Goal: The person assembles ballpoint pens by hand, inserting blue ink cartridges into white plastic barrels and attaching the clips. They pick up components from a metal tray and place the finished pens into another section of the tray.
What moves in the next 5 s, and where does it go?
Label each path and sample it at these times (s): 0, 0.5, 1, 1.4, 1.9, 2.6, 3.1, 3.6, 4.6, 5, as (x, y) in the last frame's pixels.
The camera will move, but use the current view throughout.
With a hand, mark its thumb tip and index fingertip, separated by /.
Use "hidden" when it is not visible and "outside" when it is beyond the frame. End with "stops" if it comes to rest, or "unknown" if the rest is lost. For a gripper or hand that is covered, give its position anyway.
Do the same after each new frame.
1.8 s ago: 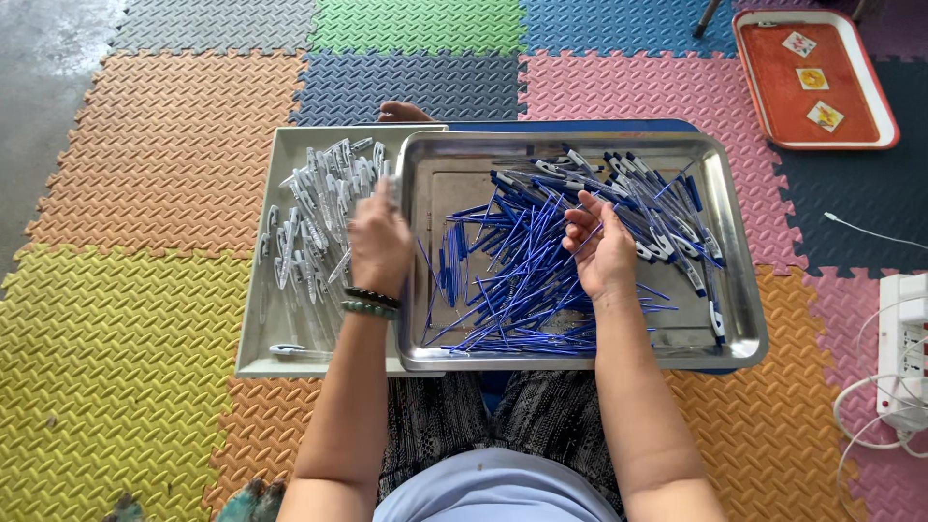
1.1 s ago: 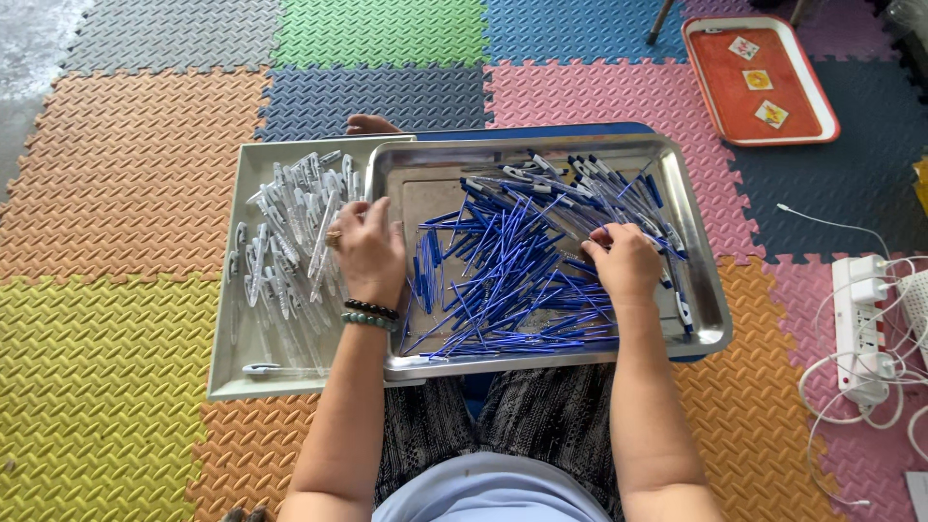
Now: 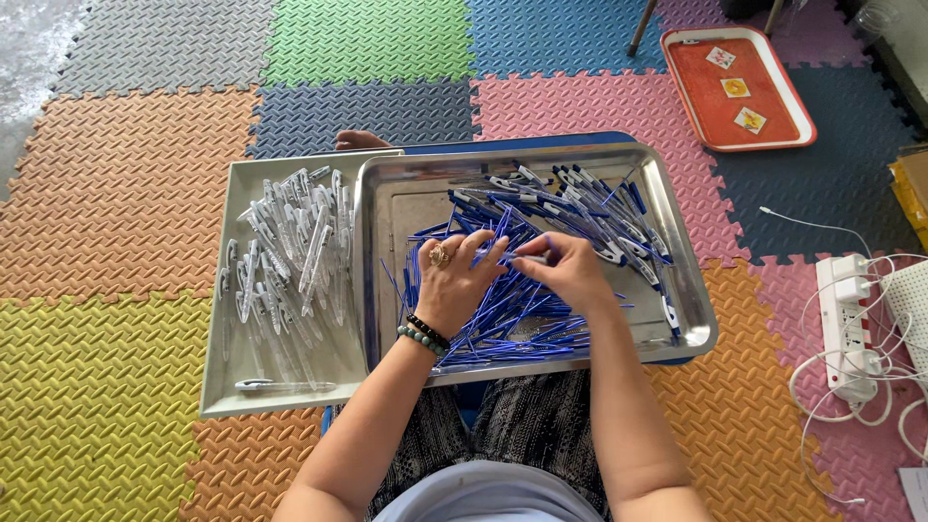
blue ink refill: (531, 258) (551, 245) (539, 222) (529, 223) (534, 230) (552, 231) (531, 247) (525, 265) (526, 267) (540, 240)
clear pen with white clip: (508, 255) (459, 232) (454, 240) (471, 253) (469, 251) (475, 254) (477, 258) (477, 256) (479, 259) (486, 271)
left hand: (503, 265)/(505, 240) (461, 241)/(457, 230) (457, 244)/(453, 229) (471, 254)/(469, 234) (470, 253)/(465, 233) (476, 253)/(475, 230) (481, 258)/(478, 231) (482, 259)/(474, 231) (482, 263)/(475, 234) (488, 274)/(487, 244)
right hand: (513, 270)/(516, 257) (572, 208)/(538, 216) (568, 207)/(533, 215) (557, 209)/(526, 214) (535, 222)/(533, 215) (511, 229)/(522, 228) (491, 241)/(500, 238) (480, 257)/(490, 252) (481, 256)/(492, 254) (509, 239)/(514, 228)

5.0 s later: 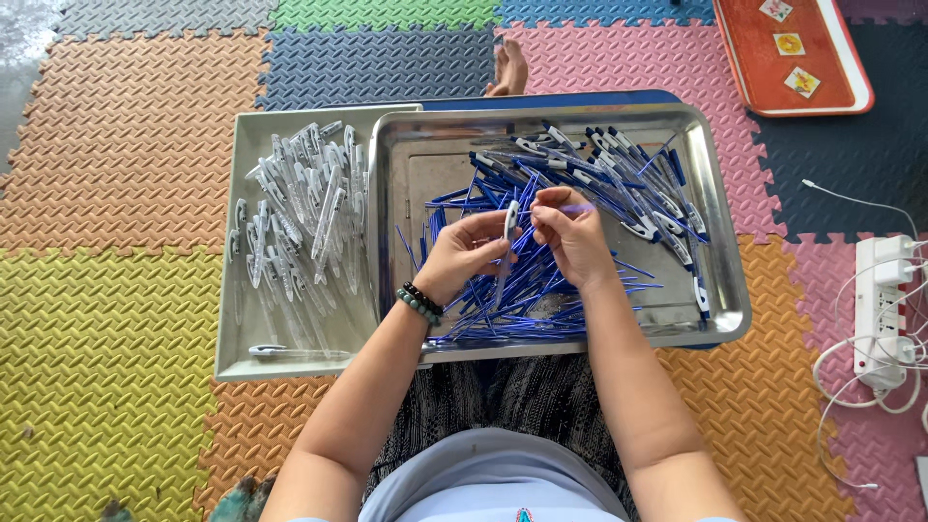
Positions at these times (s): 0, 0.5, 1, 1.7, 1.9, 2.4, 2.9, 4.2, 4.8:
left hand: (509, 243)/(509, 211) (516, 264)/(517, 238) stops
right hand: (533, 207)/(540, 195) (531, 197)/(534, 214) (534, 196)/(528, 204) (534, 197)/(531, 209) (539, 193)/(526, 203) (541, 193)/(528, 202) (543, 190)/(528, 196) (536, 195)/(540, 209) (534, 198)/(537, 210)

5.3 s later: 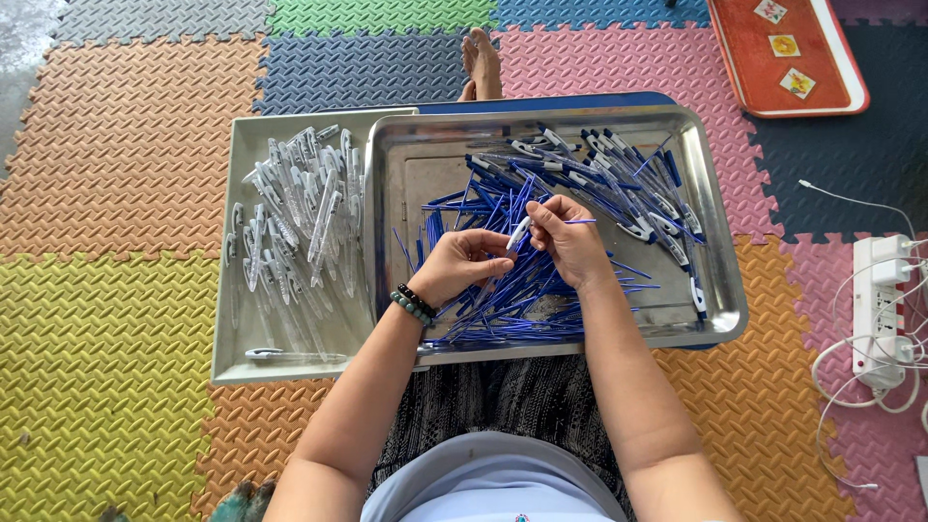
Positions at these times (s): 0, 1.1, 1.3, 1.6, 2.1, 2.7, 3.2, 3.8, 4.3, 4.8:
blue ink refill: (576, 222) (588, 217) (585, 218) (554, 229) (549, 236) (590, 210) (581, 219) (571, 230) (535, 243) (553, 194)
clear pen with white clip: (509, 245) (489, 249) (475, 264) (461, 264) (430, 272) (377, 225) (340, 208) hidden hidden hidden
clear pen with white clip: hidden hidden hidden hidden hidden hidden (564, 199) (518, 200) (462, 205) (486, 223)
left hand: (514, 267)/(513, 241) (499, 261)/(501, 223) (487, 252)/(496, 224) (479, 249)/(496, 233) (449, 254)/(473, 246) (395, 224)/(369, 180) (347, 224)/(330, 198) (490, 225)/(480, 197) (463, 198)/(448, 173) (489, 222)/(485, 193)
right hand: (529, 203)/(538, 215) (550, 191)/(541, 189) (542, 194)/(535, 187) (515, 232)/(512, 204) (514, 223)/(511, 215) (573, 192)/(578, 179) (577, 217)/(582, 209) (540, 221)/(540, 217) (517, 245)/(517, 219) (531, 200)/(537, 197)

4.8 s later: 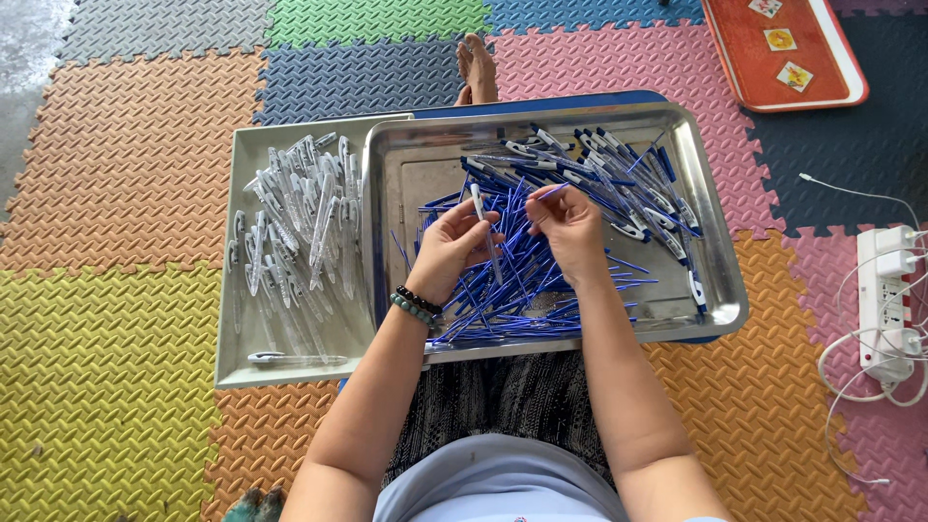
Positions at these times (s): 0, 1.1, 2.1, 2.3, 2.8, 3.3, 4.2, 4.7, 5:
blue ink refill: (548, 194) (536, 208) (534, 212) (534, 213) (579, 191) (565, 192) (564, 207) (556, 216) (560, 215)
clear pen with white clip: (483, 225) (494, 229) (494, 230) (494, 231) (496, 238) (495, 240) (502, 247) (495, 246) (493, 248)
left hand: (486, 223)/(481, 196) (496, 232)/(492, 201) (499, 234)/(492, 203) (497, 234)/(492, 205) (499, 238)/(494, 211) (500, 241)/(499, 214) (505, 255)/(507, 235) (498, 251)/(503, 236) (496, 254)/(501, 239)
right hand: (526, 201)/(533, 198) (503, 218)/(520, 211) (502, 219)/(518, 214) (499, 222)/(515, 215) (536, 199)/(539, 197) (534, 206)/(535, 196) (521, 198)/(523, 212) (520, 202)/(509, 212) (517, 207)/(517, 220)

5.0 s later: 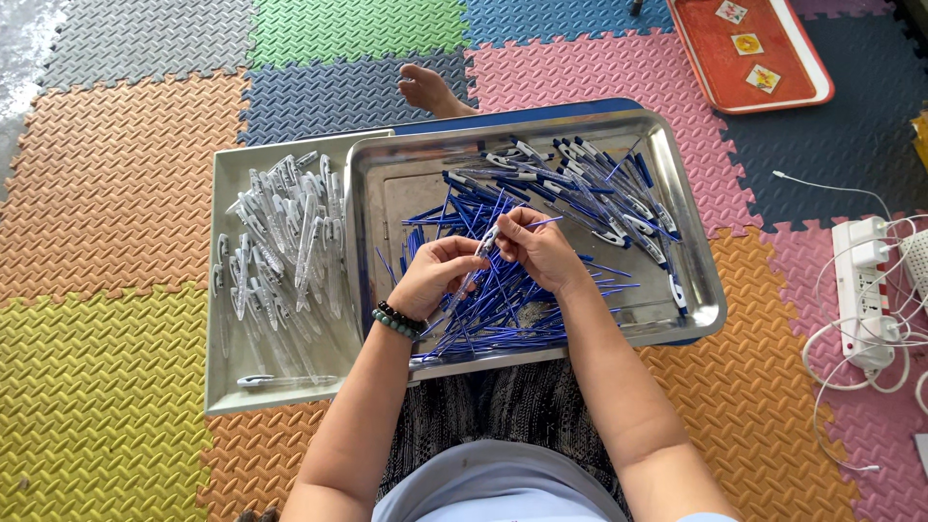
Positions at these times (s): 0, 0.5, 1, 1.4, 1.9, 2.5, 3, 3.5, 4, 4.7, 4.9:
blue ink refill: (542, 222) (541, 223) (548, 220) (548, 223) (550, 227) (560, 220) (542, 236) stops
clear pen with white clip: (478, 257) (480, 258) (478, 258) (480, 259) (479, 260) (473, 277) (458, 262) (469, 285) (453, 238) (440, 227) (436, 223)
left hand: (482, 262)/(486, 247) (483, 262)/(487, 248) (484, 263)/(487, 247) (484, 266)/(485, 248) (487, 264)/(487, 247) (475, 266)/(492, 227) (455, 256)/(474, 230) (466, 272)/(486, 244) (467, 246)/(483, 225) (455, 220)/(451, 228) (433, 213)/(446, 228)
right hand: (500, 216)/(501, 229) (505, 212)/(497, 224) (510, 208)/(498, 206) (508, 212)/(503, 216) (508, 212)/(502, 196) (519, 199)/(516, 190) (504, 213)/(499, 207) (491, 234)/(489, 227) (496, 227)/(490, 238) (487, 239)/(482, 241) (496, 229)/(484, 239)

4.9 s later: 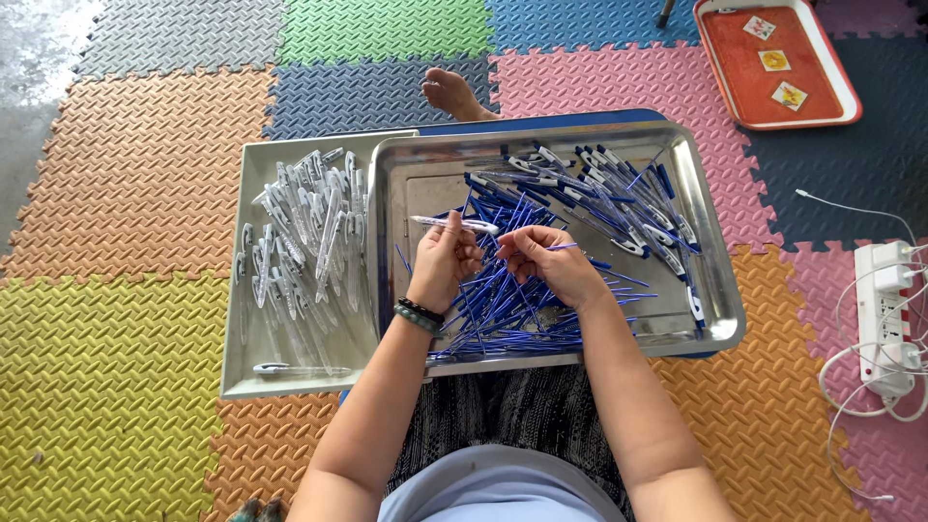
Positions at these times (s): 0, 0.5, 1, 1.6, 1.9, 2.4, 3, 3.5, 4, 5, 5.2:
blue ink refill: (558, 248) (563, 243) (564, 242) (573, 240) (570, 241) (580, 238) (605, 237) (610, 237) (564, 231) (592, 219) hidden
clear pen with white clip: (455, 223) (462, 223) (469, 227) (482, 229) (472, 223) (480, 225) (467, 258) (463, 255) (379, 259) hidden hidden
clear pen with white clip: hidden hidden hidden hidden hidden hidden hidden hidden hidden (568, 213) (500, 246)
left hand: (454, 213)/(465, 229) (471, 220)/(473, 221) (483, 227)/(482, 222) (484, 235)/(481, 216) (469, 220)/(472, 217) (479, 223)/(481, 219) (457, 222)/(469, 219) (471, 229)/(471, 234) (379, 210)/(375, 199) (451, 213)/(450, 200) (487, 219)/(505, 226)
right hand: (515, 232)/(503, 241) (516, 233)/(509, 229) (520, 224)/(513, 219) (528, 221)/(519, 225) (534, 216)/(515, 216) (537, 217)/(529, 216) (578, 199)/(566, 208) (583, 198)/(571, 208) (535, 219)/(553, 197) (584, 224)/(587, 213) (518, 235)/(513, 234)

